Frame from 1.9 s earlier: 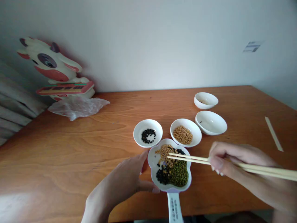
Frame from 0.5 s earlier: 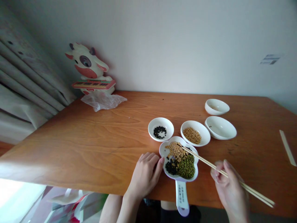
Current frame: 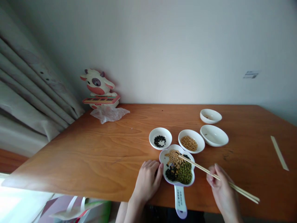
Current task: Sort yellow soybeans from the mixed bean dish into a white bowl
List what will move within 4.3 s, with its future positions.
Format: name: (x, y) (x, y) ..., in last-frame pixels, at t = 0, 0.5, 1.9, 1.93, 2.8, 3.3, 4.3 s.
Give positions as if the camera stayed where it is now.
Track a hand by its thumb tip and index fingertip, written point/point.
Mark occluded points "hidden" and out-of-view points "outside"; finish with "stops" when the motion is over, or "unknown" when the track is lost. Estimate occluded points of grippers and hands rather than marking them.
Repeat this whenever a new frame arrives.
pair of wooden chopsticks: (216, 177) (213, 176) (213, 176) (214, 176) (218, 184) (208, 194) (201, 185)
left hand: (162, 164)/(160, 175) (161, 164)/(159, 175) (164, 171)/(155, 179) stops
right hand: (216, 166)/(213, 177) (212, 165)/(208, 177) (221, 168)/(209, 175) (222, 168)/(209, 176) (217, 182)/(207, 180) (228, 202)/(204, 193) (213, 187)/(195, 183)

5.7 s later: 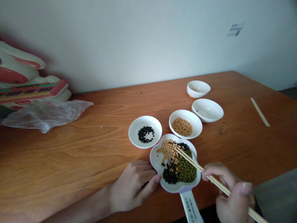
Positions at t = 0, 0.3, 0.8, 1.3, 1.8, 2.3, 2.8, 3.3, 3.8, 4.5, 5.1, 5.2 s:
pair of wooden chopsticks: (214, 180) (214, 182) (220, 187) (222, 189) (219, 188) (230, 187) (231, 186) (200, 190) (199, 191) (199, 191) (233, 158) (233, 167)
left hand: (159, 178)/(152, 191) (159, 177)/(152, 190) (158, 177)/(150, 191) (159, 177)/(151, 191) (158, 178)/(150, 190) (159, 178)/(150, 192) (160, 178)/(152, 191) (161, 179)/(153, 191) (160, 178)/(153, 191) (161, 178)/(154, 191) (156, 169)/(151, 175) (157, 173)/(153, 171)
right hand: (249, 189)/(205, 178) (253, 194)/(206, 182) (237, 182)/(201, 178) (244, 187)/(200, 178) (235, 181)/(199, 178) outside/(221, 184) outside/(225, 186) (225, 198)/(189, 188) (229, 210)/(189, 192) (227, 201)/(190, 194) outside/(228, 153) outside/(228, 163)

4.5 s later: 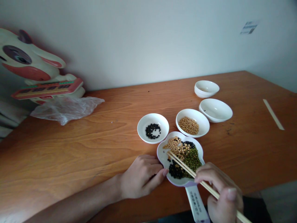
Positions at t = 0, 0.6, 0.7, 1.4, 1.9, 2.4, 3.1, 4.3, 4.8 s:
pair of wooden chopsticks: (205, 185) (241, 157) (241, 166) (204, 182) (199, 181) (216, 180) (206, 182) (207, 179) (213, 177)
left hand: (167, 172)/(160, 184) (163, 163)/(157, 168) (164, 167)/(160, 165) (164, 170)/(163, 162) stops
right hand: (233, 194)/(196, 188) outside/(236, 152) outside/(235, 161) (228, 188)/(194, 179) (215, 181)/(189, 178) (270, 205)/(210, 181) (227, 184)/(195, 184) (221, 175)/(193, 173) (247, 187)/(202, 174)

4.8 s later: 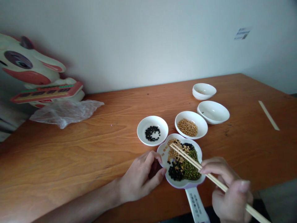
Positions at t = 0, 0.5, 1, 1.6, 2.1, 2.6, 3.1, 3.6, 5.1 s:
pair of wooden chopsticks: (212, 178) (228, 172) (211, 179) (215, 179) (234, 171) (209, 180) (209, 180) (239, 168) (210, 180)
right hand: (244, 187)/(202, 175) (273, 180)/(217, 167) (227, 176)/(196, 173) (243, 183)/(203, 176) (284, 183)/(224, 162) (227, 179)/(195, 176) (223, 173)/(195, 174) outside/(234, 167) (225, 175)/(195, 174)

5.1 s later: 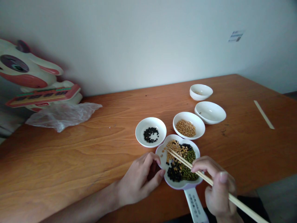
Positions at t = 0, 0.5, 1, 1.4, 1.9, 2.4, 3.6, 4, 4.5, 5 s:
pair of wooden chopsticks: (208, 180) (237, 169) (213, 182) (209, 180) (236, 181) (211, 180) (236, 175) (214, 179) (207, 180) (208, 180)
right hand: (222, 175)/(194, 174) outside/(230, 166) (237, 182)/(198, 177) (222, 173)/(194, 175) outside/(227, 178) (237, 180)/(199, 176) outside/(228, 172) (255, 189)/(204, 176) (222, 177)/(193, 176) (222, 176)/(194, 176)

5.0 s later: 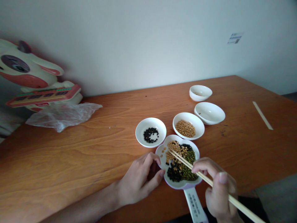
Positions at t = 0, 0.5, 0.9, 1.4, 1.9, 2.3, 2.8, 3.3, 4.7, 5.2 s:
pair of wooden chopsticks: (208, 180) (207, 179) (208, 180) (234, 162) (208, 177) (206, 176) (210, 177) (209, 179) stops
right hand: (221, 176)/(193, 176) (226, 178)/(193, 175) (219, 174)/(192, 174) (295, 183)/(226, 159) (221, 172)/(192, 171) (215, 167)/(190, 170) (228, 173)/(195, 172) (219, 171)/(193, 173) (226, 177)/(194, 175) (219, 173)/(192, 174)

